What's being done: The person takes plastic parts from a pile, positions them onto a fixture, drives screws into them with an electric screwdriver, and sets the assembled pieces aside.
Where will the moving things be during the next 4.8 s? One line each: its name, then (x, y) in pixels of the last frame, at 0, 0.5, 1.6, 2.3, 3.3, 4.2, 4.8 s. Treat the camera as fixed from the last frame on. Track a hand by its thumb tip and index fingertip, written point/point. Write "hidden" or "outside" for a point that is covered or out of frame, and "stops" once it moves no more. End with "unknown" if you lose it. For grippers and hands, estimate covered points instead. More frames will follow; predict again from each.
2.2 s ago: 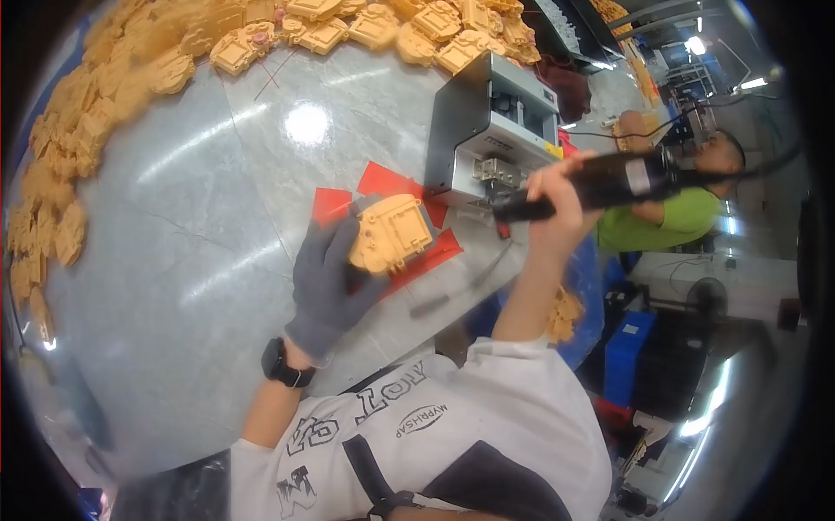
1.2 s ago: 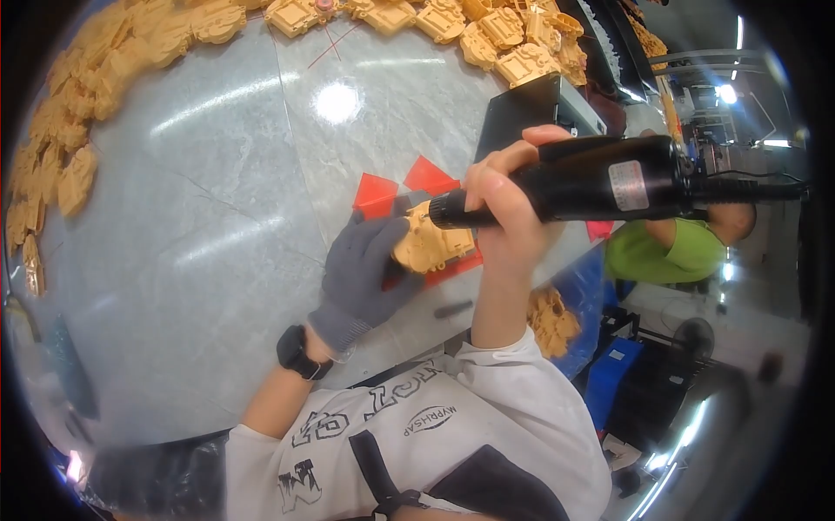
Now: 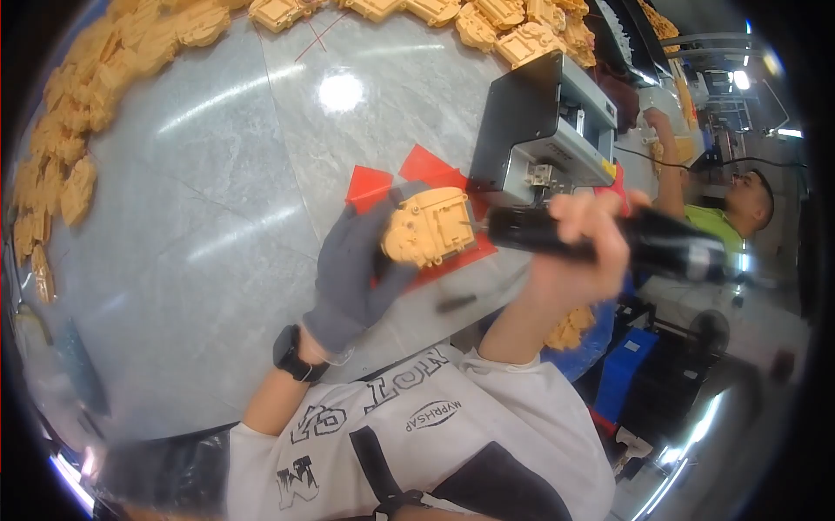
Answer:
black electric screwdriver: (607, 238) (616, 286) (604, 283) (599, 279) (595, 284) (591, 285) (652, 213)
orange plastic housing: (429, 227) (332, 209) hidden hidden hidden hidden hidden
orange plastic housing: hidden hidden hidden (71, 188) (435, 216) (442, 229) (444, 231)
left hand: (411, 263)/(392, 203) (252, 231)/(288, 183) unknown
right hand: (606, 223)/(634, 182) (634, 277)/(650, 250) (617, 270)/(628, 244) (607, 261)/(620, 233) (590, 272)/(604, 249) (585, 270)/(602, 248) (629, 184)/(653, 175)

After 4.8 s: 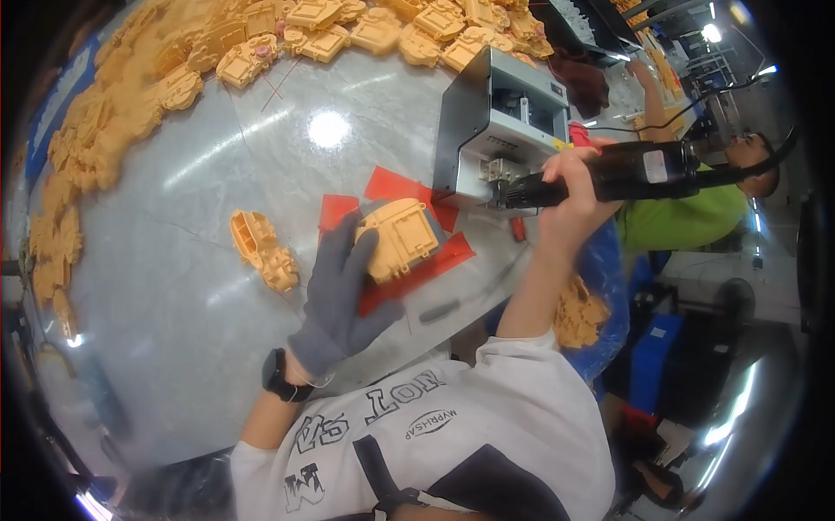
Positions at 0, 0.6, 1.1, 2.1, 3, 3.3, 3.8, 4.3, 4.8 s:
black electric screwdriver: (603, 176) (523, 272) (469, 278) (438, 283) (554, 251) (533, 252) (515, 228) (503, 230) (620, 176)
left hand: (396, 299)/(374, 232) (358, 276)/(364, 243) (351, 278)/(360, 243) (354, 280)/(359, 242) (373, 277)/(365, 241) (371, 278)/(363, 240) (369, 277)/(363, 239) (376, 278)/(366, 241) (378, 276)/(368, 240)
right hand: (567, 153)/(596, 136) (461, 276)/(499, 210) (404, 277)/(434, 217) (360, 283)/(393, 242) (521, 249)/(561, 200) (483, 251)/(527, 203) (449, 224)/(493, 186) (436, 230)/(482, 197) (591, 149)/(621, 129)

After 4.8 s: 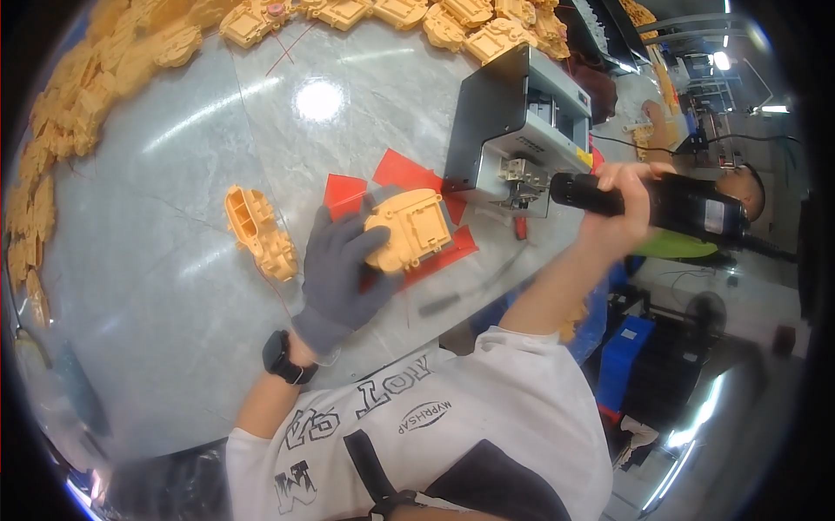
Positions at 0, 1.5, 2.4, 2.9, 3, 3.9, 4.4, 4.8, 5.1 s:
black electric screwdriver: (648, 203) (526, 172) (494, 155) (611, 260) (613, 265) (600, 273) (596, 266) stops
orange plastic housing: (408, 231) (399, 233) (395, 233) (364, 274) (123, 434) hidden hidden hidden hidden
orange plastic housing: (260, 233) (260, 233) (260, 233) (260, 233) (260, 233) (411, 236) (414, 231) (407, 234) (404, 231)
left hand: (389, 269)/(385, 232) (382, 273)/(368, 224) (381, 272)/(367, 221) (344, 314)/(328, 224) (107, 428)/(83, 369) (401, 254)/(415, 198) (402, 230)/(411, 189) (410, 217)/(390, 194) (399, 209)/(380, 195)
right hand: (628, 173)/(656, 160) (413, 171)/(460, 124) (392, 163)/(431, 138) (640, 252)/(654, 230) (639, 256)/(652, 236) (606, 261)/(621, 242) (598, 250)/(614, 233) stops

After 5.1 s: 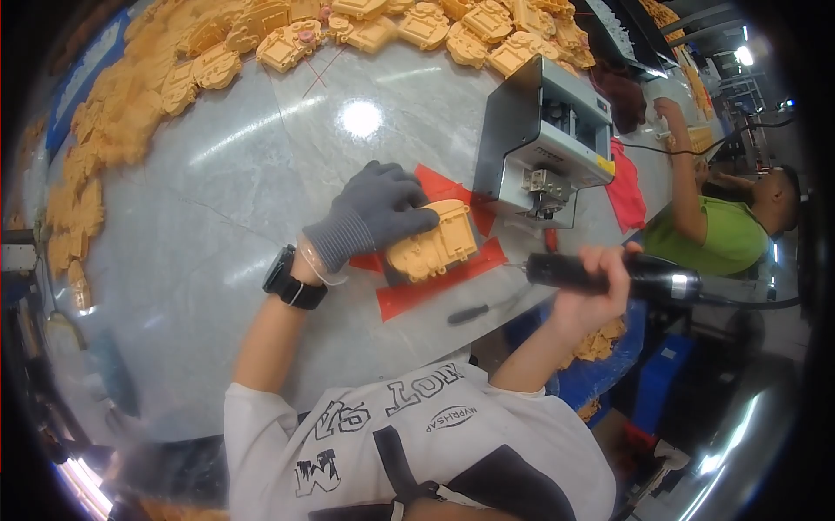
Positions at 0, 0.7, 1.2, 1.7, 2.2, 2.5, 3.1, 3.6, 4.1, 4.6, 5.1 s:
black electric screwdriver: (613, 276) (608, 271) (610, 270) (607, 269) (604, 271) (601, 269) (640, 275) (643, 204) (594, 271) (581, 247) (569, 246)
orange plastic housing: (432, 241) (435, 232) (414, 215) (432, 242) (438, 258) (448, 251) (440, 234) (437, 237) (432, 237) stops
left hand: (424, 219)/(408, 207) (454, 214)/(430, 191) (408, 190)/(405, 170) (432, 214)/(419, 207) (427, 221)/(422, 201) (449, 283)/(457, 208) (462, 294)/(459, 219) (432, 270)/(414, 217) (416, 272)/(407, 224) stops
right hand: (615, 262)/(631, 242) (611, 256)/(627, 237) (610, 258)/(626, 237) (606, 254)/(623, 235) (603, 255)/(620, 236) (601, 255)/(616, 235) (639, 252)/(661, 236) (610, 183)/(638, 165) (544, 265)/(592, 220) (519, 240)/(565, 193) (501, 238)/(546, 199)

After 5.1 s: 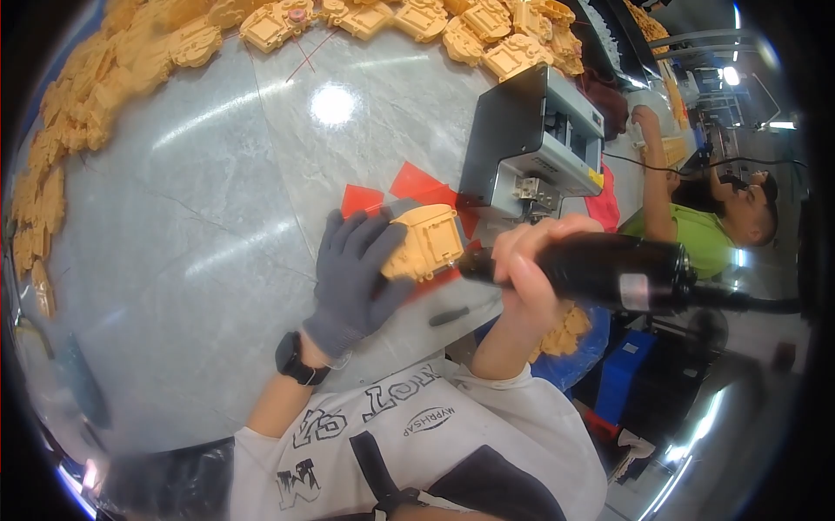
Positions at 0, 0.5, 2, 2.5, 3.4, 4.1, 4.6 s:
black electric screwdriver: (581, 268) (570, 261) (531, 319) (528, 309) (610, 297) (551, 203) (538, 184)
left hand: (406, 279)/(399, 231) (406, 278)/(399, 231) (389, 267)/(395, 227) (389, 266)/(394, 228) (411, 284)/(393, 220) stops
right hand: (514, 256)/(562, 221) (498, 257)/(547, 229) (433, 309)/(487, 276) (429, 300)/(483, 270) (567, 292)/(613, 249) (452, 196)/(495, 148) (426, 190)/(461, 169)

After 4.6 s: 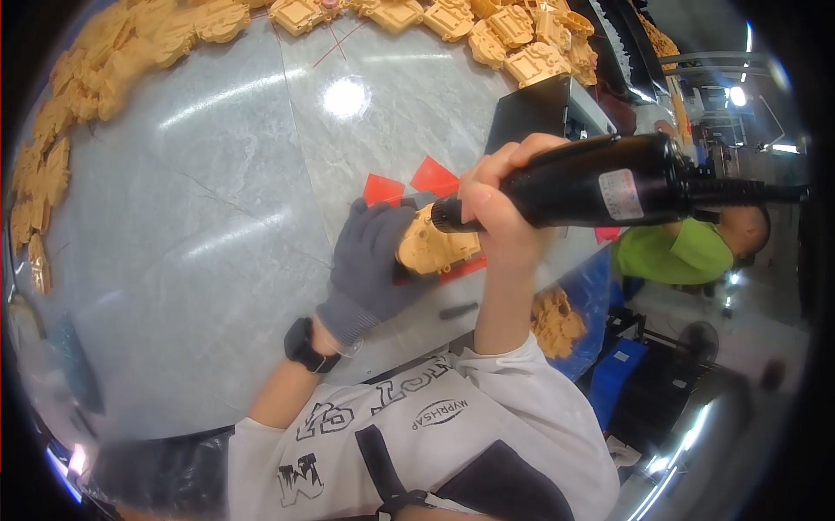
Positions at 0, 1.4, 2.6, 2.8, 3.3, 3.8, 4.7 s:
black electric screwdriver: (570, 186) (559, 259) (572, 285) (576, 286) (579, 286) (642, 232) (604, 273)
orange plastic housing: (39, 264) (39, 264) (343, 227) (369, 232) (451, 236) (442, 238) (440, 238)
right hand: (466, 183)/(501, 166) (580, 239)/(574, 215) (573, 272)/(582, 251) (576, 273)/(587, 251) (582, 274)/(594, 253) (641, 214)/(659, 202) (572, 266)/(607, 224)

